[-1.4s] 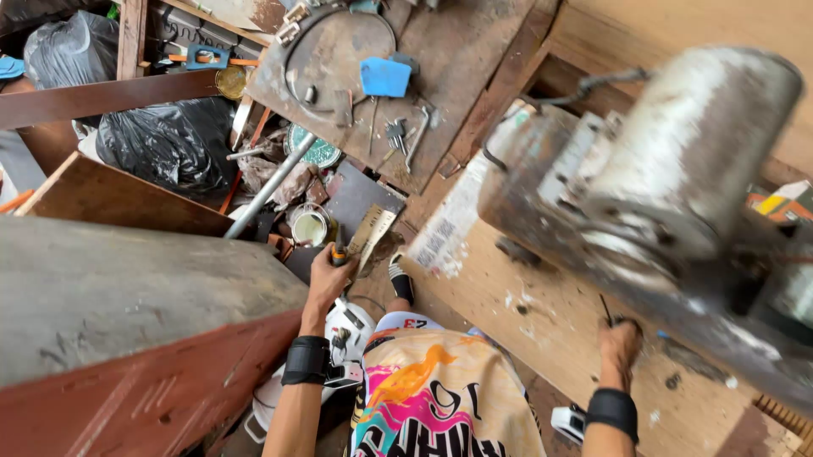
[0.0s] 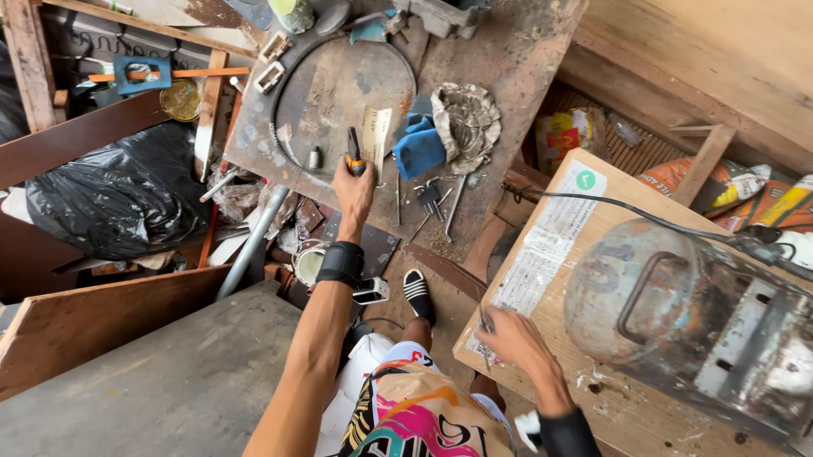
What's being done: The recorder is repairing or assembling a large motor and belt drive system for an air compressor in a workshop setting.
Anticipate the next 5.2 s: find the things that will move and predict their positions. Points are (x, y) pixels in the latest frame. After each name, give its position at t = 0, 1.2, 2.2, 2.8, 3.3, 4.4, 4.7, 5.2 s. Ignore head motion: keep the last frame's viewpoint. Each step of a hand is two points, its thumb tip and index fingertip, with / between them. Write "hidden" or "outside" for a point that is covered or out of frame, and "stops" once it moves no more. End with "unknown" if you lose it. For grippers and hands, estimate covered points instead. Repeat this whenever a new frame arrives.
orange and black pliers: (354, 157) (358, 222) (337, 241) (362, 246) (528, 396) outside outside outside
air compressor with motor: (711, 324) (711, 324) (711, 324) (711, 324) (711, 324) (771, 323) (764, 314) (731, 316)
flat tan scraper blade: (376, 137) (380, 208) (353, 210) (355, 157) stops
gray-handled screwdriver: (488, 322) (415, 188) (392, 172) stops
left hand: (368, 163)/(357, 169) (373, 225)/(359, 225) (349, 233)/(344, 235) (375, 232)/(380, 234) (535, 424)/(557, 365) (554, 196)/(549, 217) (534, 243)/(538, 264) (501, 317)/(513, 332)
right hand: (478, 328)/(489, 324) (415, 157)/(424, 152) (436, 253)/(437, 239) (452, 308)/(457, 285) (534, 415)/(542, 382) outside outside outside

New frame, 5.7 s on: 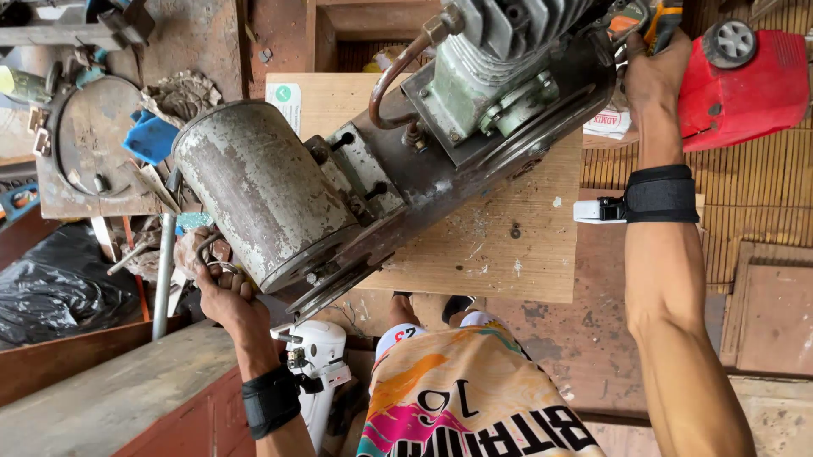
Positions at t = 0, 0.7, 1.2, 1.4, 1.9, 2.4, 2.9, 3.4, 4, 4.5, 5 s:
orange and black pliers: (667, 15) (640, 23) (546, 256) (405, 340) (282, 334) (276, 300) (316, 279) (288, 321) (235, 293) (229, 286) (241, 277)
air compressor with motor: (400, 165) (410, 131) (396, 143) (399, 160) (390, 162) (389, 164) (391, 165) (402, 155) stops
left hand: (196, 269)/(216, 278) (198, 274)/(221, 277) (204, 261)/(233, 265) (208, 266)/(232, 262) (201, 256)/(224, 260) (202, 252)/(224, 257) (201, 253)/(223, 256) (220, 292)/(184, 281) (221, 313)/(227, 301) (230, 330)/(215, 289) (222, 309)/(210, 290)
right hand: (630, 36)/(637, 28) (619, 59)/(634, 30) (521, 270)/(523, 260) (406, 374)/(413, 350) (277, 386)/(286, 325) (267, 345)/(287, 302) (329, 330)/(323, 280) (289, 345)/(304, 334) (296, 321)/(295, 300) (294, 272)/(295, 279) (278, 277)/(291, 271)

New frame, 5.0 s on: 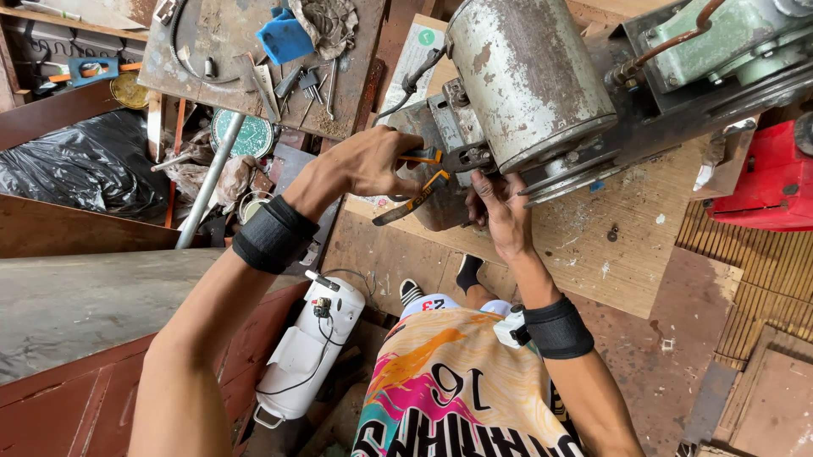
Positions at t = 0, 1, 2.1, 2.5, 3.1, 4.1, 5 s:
orange and black pliers: (440, 166) (448, 167) (450, 161) (454, 157) (462, 175) (440, 159) (458, 182)
left hand: (411, 190)/(395, 172) (431, 215)/(415, 169) (425, 198)/(412, 144) (434, 199)/(431, 139) (461, 217)/(432, 183) (429, 190)/(401, 168) (466, 216)/(424, 211)
right hand: (478, 177)/(477, 180) (484, 171)/(484, 177) (485, 173)/(478, 175) (489, 166)/(479, 177) (493, 164)/(482, 174) stops

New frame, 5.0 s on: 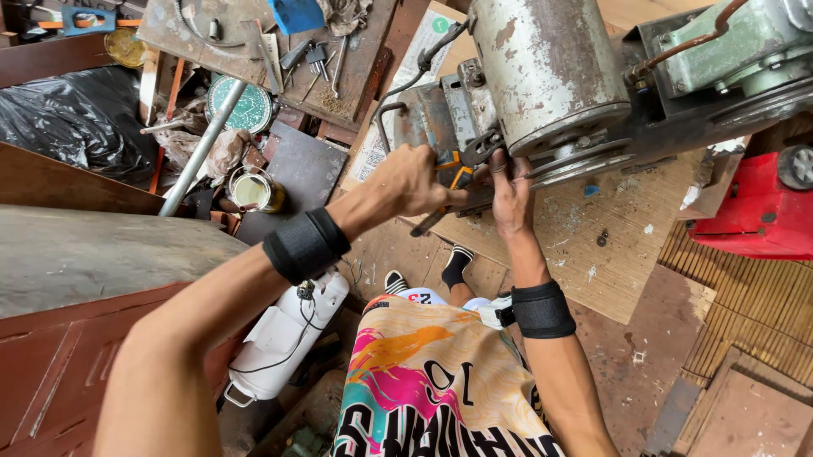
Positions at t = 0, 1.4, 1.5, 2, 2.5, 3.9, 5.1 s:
orange and black pliers: (460, 165) (477, 262) (491, 261) (496, 237) stops
left hand: (464, 200)/(422, 192) (448, 222)/(442, 220) (437, 177)/(436, 154) (456, 141)/(445, 114) (471, 171)/(457, 131) (467, 169)/(449, 145) (459, 182)/(456, 139)
right hand: (499, 153)/(486, 156) (467, 271)/(472, 259) (481, 271)/(484, 258) (485, 251)/(499, 248) stops

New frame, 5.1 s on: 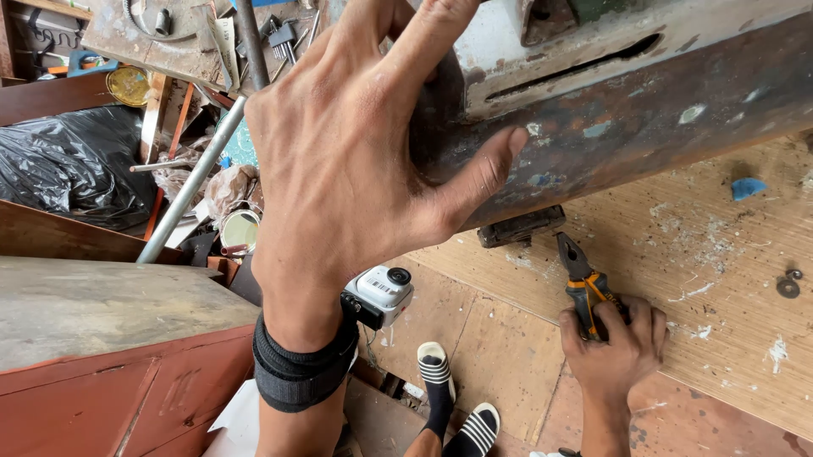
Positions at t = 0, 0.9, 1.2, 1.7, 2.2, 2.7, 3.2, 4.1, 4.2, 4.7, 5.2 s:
orange and black pliers: (586, 284) (578, 284) (580, 282) (588, 272) (621, 306) (529, 149) (532, 61) (535, 48) (527, 50) (541, 75) (619, 79)
left hand: (488, 145)/outside (455, 22)/outside (496, 6)/(478, 40) outside outside (474, 200)/(482, 170) (420, 32)/(450, 56) (466, 261)/outside (477, 262)/outside (569, 279)/(455, 34) (655, 292)/(509, 55)
right hand: (574, 313)/(595, 310) (568, 312)/(584, 311) (566, 307)/(586, 306) (571, 300)/(592, 295) (610, 361)/(622, 345) (494, 274)/(533, 186) (485, 173)/(485, 123) (494, 124)/(548, 126) (497, 118)/(549, 123) (541, 134)/(575, 136) (616, 134)/(651, 165)

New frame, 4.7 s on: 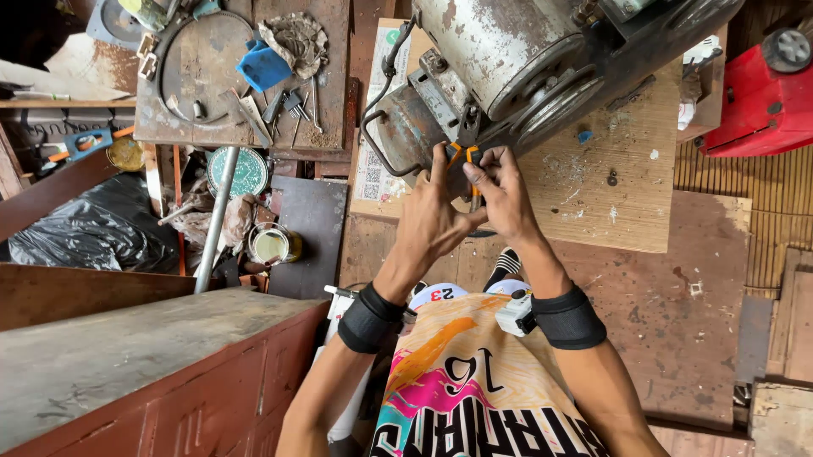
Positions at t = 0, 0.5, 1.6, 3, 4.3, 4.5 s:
orange and black pliers: (464, 151) (486, 151) (488, 141) (482, 133) (482, 142) (487, 147)
left hand: (488, 211)/(434, 144) (512, 208)/(453, 149) (412, 96)/(410, 90) stops
right hand: (468, 168)/(479, 164) (489, 168)/(502, 171) (441, 193)/(488, 152) (430, 183)/(487, 140) (426, 189)/(486, 154) (438, 198)/(488, 158)

